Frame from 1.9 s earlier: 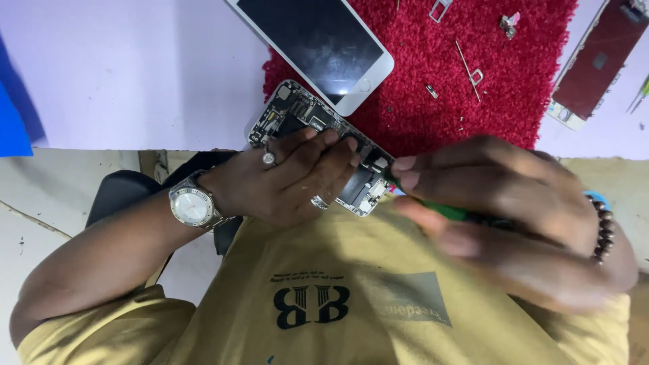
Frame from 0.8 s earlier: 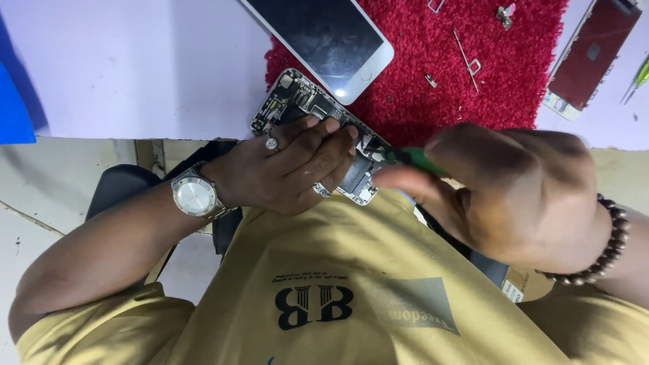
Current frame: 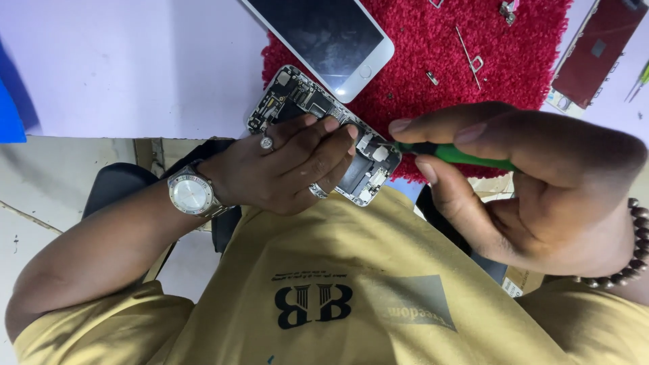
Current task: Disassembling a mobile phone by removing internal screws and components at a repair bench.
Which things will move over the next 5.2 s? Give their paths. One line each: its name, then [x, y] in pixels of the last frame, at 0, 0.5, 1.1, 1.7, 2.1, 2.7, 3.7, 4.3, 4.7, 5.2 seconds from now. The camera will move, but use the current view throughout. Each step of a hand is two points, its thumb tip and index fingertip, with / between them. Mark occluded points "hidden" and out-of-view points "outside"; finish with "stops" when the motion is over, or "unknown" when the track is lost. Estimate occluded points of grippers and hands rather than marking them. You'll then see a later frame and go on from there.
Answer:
green and black precision screwdriver: [461, 155] [554, 113] [591, 102] outside outside hidden [485, 124] [445, 162] [455, 147] [469, 134]
left hand: [353, 158]/[351, 140] [348, 160]/[356, 151] [423, 114]/[407, 119] [447, 76]/[413, 85] [426, 69]/[455, 58] [352, 240]/[359, 161] [356, 151]/[352, 133] [356, 153]/[352, 135] [336, 156]/[339, 151] [352, 209]/[346, 158]
right hand: [419, 166]/[407, 128] [516, 116]/[542, 82] [584, 104]/[610, 75] outside outside unknown

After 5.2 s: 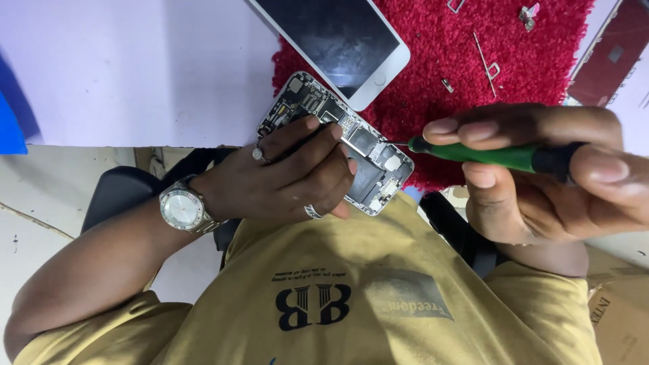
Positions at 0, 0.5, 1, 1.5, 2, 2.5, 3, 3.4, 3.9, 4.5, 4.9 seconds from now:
green and black precision screwdriver: [487, 155] [535, 134] [503, 128] [514, 133] [501, 131] [497, 128] [501, 128] [521, 133] [500, 120] [507, 96] [477, 69]
left hand: [357, 218]/[351, 167] [354, 238]/[355, 168] [382, 226]/[369, 155] [383, 218]/[368, 154] [386, 207]/[371, 149] [386, 202]/[372, 148] [384, 201]/[370, 147] [383, 200]/[369, 148] [383, 198]/[367, 149] [380, 175]/[371, 144] [379, 164]/[374, 143]
right hand: [486, 157]/[601, 159] [534, 139]/[619, 125] [496, 128]/[647, 105] [511, 130]/[590, 96] [500, 131]/[646, 110] [497, 126]/[619, 111] [496, 129]/[613, 114] [514, 131]/outside [498, 122]/[623, 106] [508, 99]/[621, 58] [484, 63]/[559, 29]

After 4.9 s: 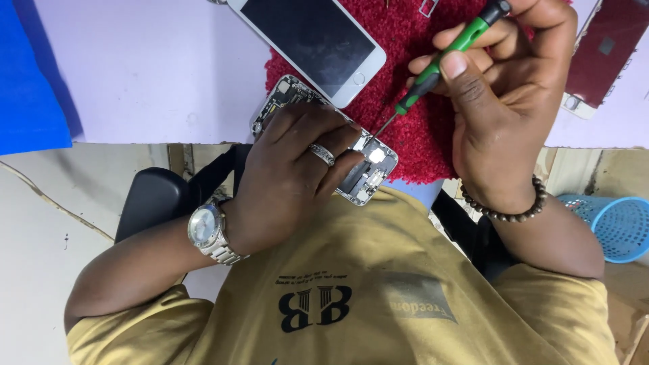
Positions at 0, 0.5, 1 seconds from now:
green and black precision screwdriver: [444, 60] [456, 51] [442, 55]
left hand: [363, 153]/[356, 132] [351, 152]/[353, 141] [357, 152]/[353, 151]
right hand: [450, 54]/[511, 17] [463, 44]/[522, 11] [456, 42]/outside

